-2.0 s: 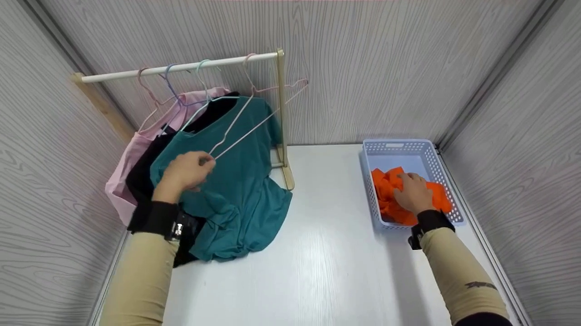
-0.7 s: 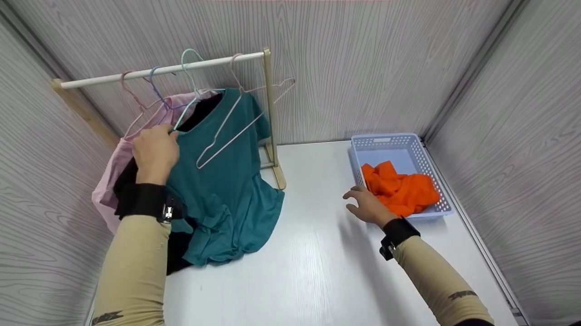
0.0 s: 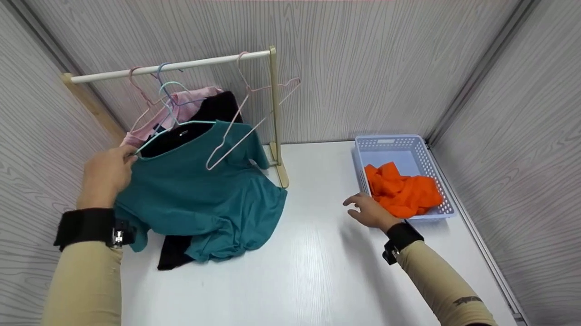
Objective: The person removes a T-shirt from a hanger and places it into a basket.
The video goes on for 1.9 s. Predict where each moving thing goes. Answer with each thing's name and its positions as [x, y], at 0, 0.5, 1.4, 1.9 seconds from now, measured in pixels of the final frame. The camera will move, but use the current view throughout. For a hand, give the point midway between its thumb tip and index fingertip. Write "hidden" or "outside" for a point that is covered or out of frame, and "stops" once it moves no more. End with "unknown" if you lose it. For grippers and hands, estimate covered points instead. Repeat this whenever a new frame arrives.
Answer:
teal T-shirt: [204, 188] [193, 199] [211, 214] [272, 193]
mint green wire hanger: [178, 125] [150, 143] [219, 171] [295, 146]
left hand: [135, 149] [109, 168] [171, 169] [240, 144]
right hand: [343, 204] [345, 208] [339, 200] [350, 172]

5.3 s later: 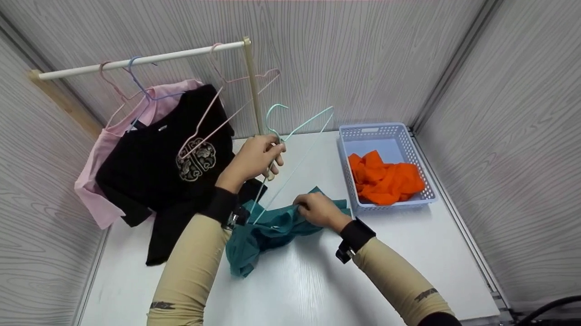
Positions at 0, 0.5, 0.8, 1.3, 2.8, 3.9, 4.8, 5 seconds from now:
teal T-shirt: [277, 228] [278, 234] [278, 231] [278, 231] [278, 231] [293, 236] [306, 239] [311, 235]
mint green wire hanger: [286, 154] [268, 152] [237, 146] [221, 118] [228, 94] [220, 96] stops
left hand: [280, 144] [265, 140] [229, 136] [210, 110] [218, 83] [243, 186] [250, 204] [248, 202]
right hand: [292, 203] [304, 206] [325, 205] [329, 207] [330, 217] [308, 216] [306, 230] [311, 213]

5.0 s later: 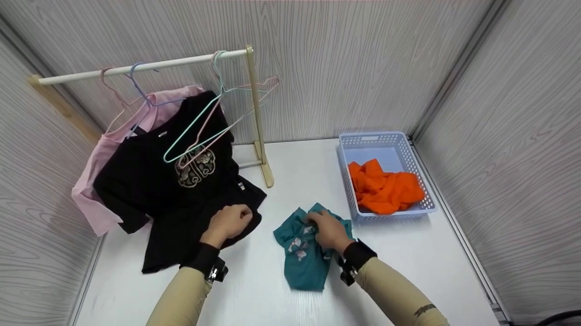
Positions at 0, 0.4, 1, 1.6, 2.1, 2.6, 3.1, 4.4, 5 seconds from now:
teal T-shirt: [310, 244] [351, 175] [372, 163] [361, 195] [364, 178] [366, 179] [371, 181] stops
black printed T-shirt: [175, 181] [175, 181] [175, 181] [175, 181] [175, 181] [175, 181] [175, 181] [188, 185] [184, 182]
blue wire hanger: [152, 105] [152, 105] [152, 105] [152, 105] [152, 105] [152, 105] [152, 105] [165, 105] [146, 96]
light blue plastic basket: [385, 174] [385, 174] [385, 174] [377, 189] stops
left hand: [248, 210] [242, 210] [237, 214] [239, 214] [236, 216] [227, 207] [207, 183] [153, 135] [120, 129]
right hand: [311, 222] [354, 164] [374, 157] [359, 195] [373, 161] [366, 176] [336, 183] [324, 201] [329, 206]

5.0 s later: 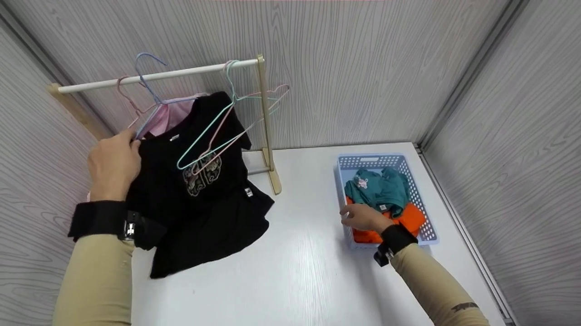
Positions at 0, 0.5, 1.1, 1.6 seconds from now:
black printed T-shirt: [195, 188] [185, 209] [184, 223] [214, 220]
blue wire hanger: [160, 104] [138, 152] [158, 187] [222, 172]
left hand: [134, 135] [105, 179] [123, 197] [186, 176]
right hand: [337, 215] [335, 218] [334, 221] [335, 198]

